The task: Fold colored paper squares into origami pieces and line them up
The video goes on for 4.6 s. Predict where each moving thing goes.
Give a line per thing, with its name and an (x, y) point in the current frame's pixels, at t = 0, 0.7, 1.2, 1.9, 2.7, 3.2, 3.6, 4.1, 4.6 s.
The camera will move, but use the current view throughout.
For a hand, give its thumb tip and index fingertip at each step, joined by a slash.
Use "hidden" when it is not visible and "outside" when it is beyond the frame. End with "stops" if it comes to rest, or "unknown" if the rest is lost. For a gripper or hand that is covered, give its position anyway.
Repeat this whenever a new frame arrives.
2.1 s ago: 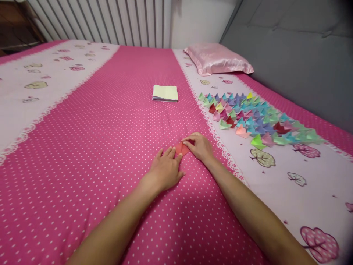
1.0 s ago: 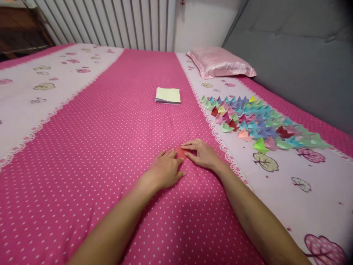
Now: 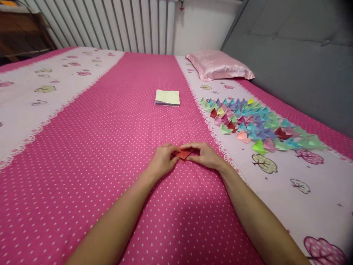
red origami paper: (184, 155) (181, 155) (180, 155) (181, 155) (181, 156) (180, 154) (181, 147) (182, 149) (184, 153)
left hand: (178, 156)/(181, 153) (177, 155)/(177, 157) (173, 152)/(175, 148) (177, 153)/(177, 150) (170, 158)/(177, 150) (170, 154)/(176, 147) (180, 150)/(181, 147) (183, 151)/(181, 147) (180, 151)/(182, 151)
right hand: (186, 158)/(180, 149) (185, 154)/(183, 154) (182, 152)/(181, 148) (180, 153)/(177, 148) (192, 155)/(178, 148) (186, 150)/(178, 149) (183, 149)/(181, 148) (185, 149)/(183, 145) (188, 148)/(184, 150)

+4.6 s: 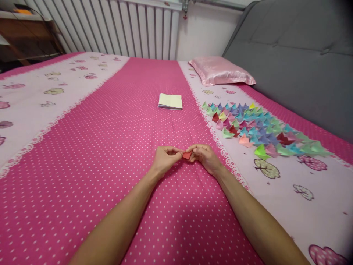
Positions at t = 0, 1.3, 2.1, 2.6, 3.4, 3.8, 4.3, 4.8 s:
red origami paper: (187, 155) (187, 153) (185, 152) (184, 154) (187, 147) (185, 152) (187, 155) (188, 153)
left hand: (183, 154)/(185, 153) (185, 153)/(186, 152) (186, 154)/(186, 152) (184, 157)/(185, 157) (190, 154)/(190, 149) (184, 149)/(186, 148) (186, 150)/(184, 148) (196, 161)/(196, 149)
right hand: (190, 151)/(187, 153) (190, 152)/(188, 151) (187, 155)/(185, 151) (187, 156)/(186, 155) (190, 149)/(192, 148) (188, 153)/(186, 150) (186, 156)/(184, 140) (192, 153)/(185, 150)

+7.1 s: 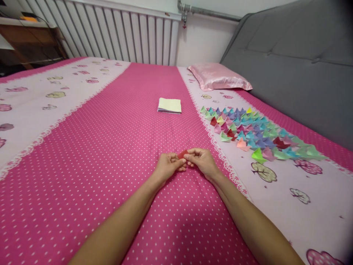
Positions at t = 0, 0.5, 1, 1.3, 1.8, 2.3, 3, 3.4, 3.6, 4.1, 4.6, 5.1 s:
red origami paper: (183, 155) (180, 154) (182, 156) (182, 157) (183, 158) (183, 160) stops
left hand: (191, 160)/(186, 163) (185, 157)/(181, 152) (183, 157)/(183, 156) (184, 158)/(184, 158) (182, 161)/(184, 159) (183, 163)/(183, 161) (183, 165)/(183, 164) (181, 164)/(182, 164) (180, 163)/(179, 164) (178, 162)/(180, 161) (178, 162)/(179, 162) (183, 165)/(181, 164)
right hand: (184, 157)/(184, 155) (184, 156)/(182, 153) (185, 157)/(183, 156) (186, 158)/(183, 157) (185, 160)/(183, 159) (186, 161)/(183, 160) (185, 162)/(183, 162) (186, 161)/(186, 162) (188, 159)/(187, 160) (191, 157)/(189, 158) (191, 157)/(189, 158) (191, 164)/(187, 163)

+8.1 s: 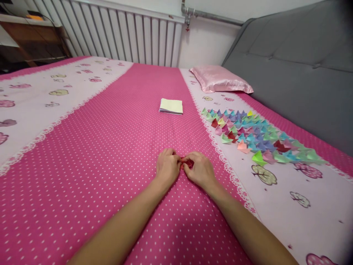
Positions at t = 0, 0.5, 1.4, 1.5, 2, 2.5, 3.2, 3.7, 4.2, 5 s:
red origami paper: (183, 162) (185, 161) (184, 161) (184, 161) (184, 161) (184, 162) (186, 162) (183, 160) (225, 151) (253, 158)
left hand: (181, 161)/(181, 162) (182, 160)/(181, 163) (182, 163)/(183, 162) (183, 163)/(183, 163) (182, 162)/(182, 164) (181, 161)/(182, 164) (177, 158)/(181, 152) (166, 150)/(167, 145) (163, 152)/(163, 149) (160, 170)/(162, 167)
right hand: (186, 164)/(183, 162) (189, 163)/(188, 164) (188, 163)/(189, 165) (188, 163)/(188, 165) (189, 164)/(188, 165) (188, 162)/(186, 165) (187, 170)/(187, 156) (191, 164)/(188, 164) (234, 161)/(227, 157) (272, 170)/(273, 157)

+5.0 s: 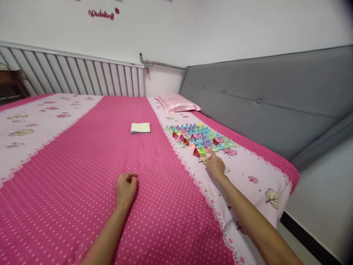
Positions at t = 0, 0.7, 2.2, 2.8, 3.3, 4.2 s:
left hand: (134, 177)/(136, 175) (141, 181)/(134, 172) (143, 184)/(134, 175) stops
right hand: (208, 159)/(208, 151) (216, 172)/(220, 167) stops

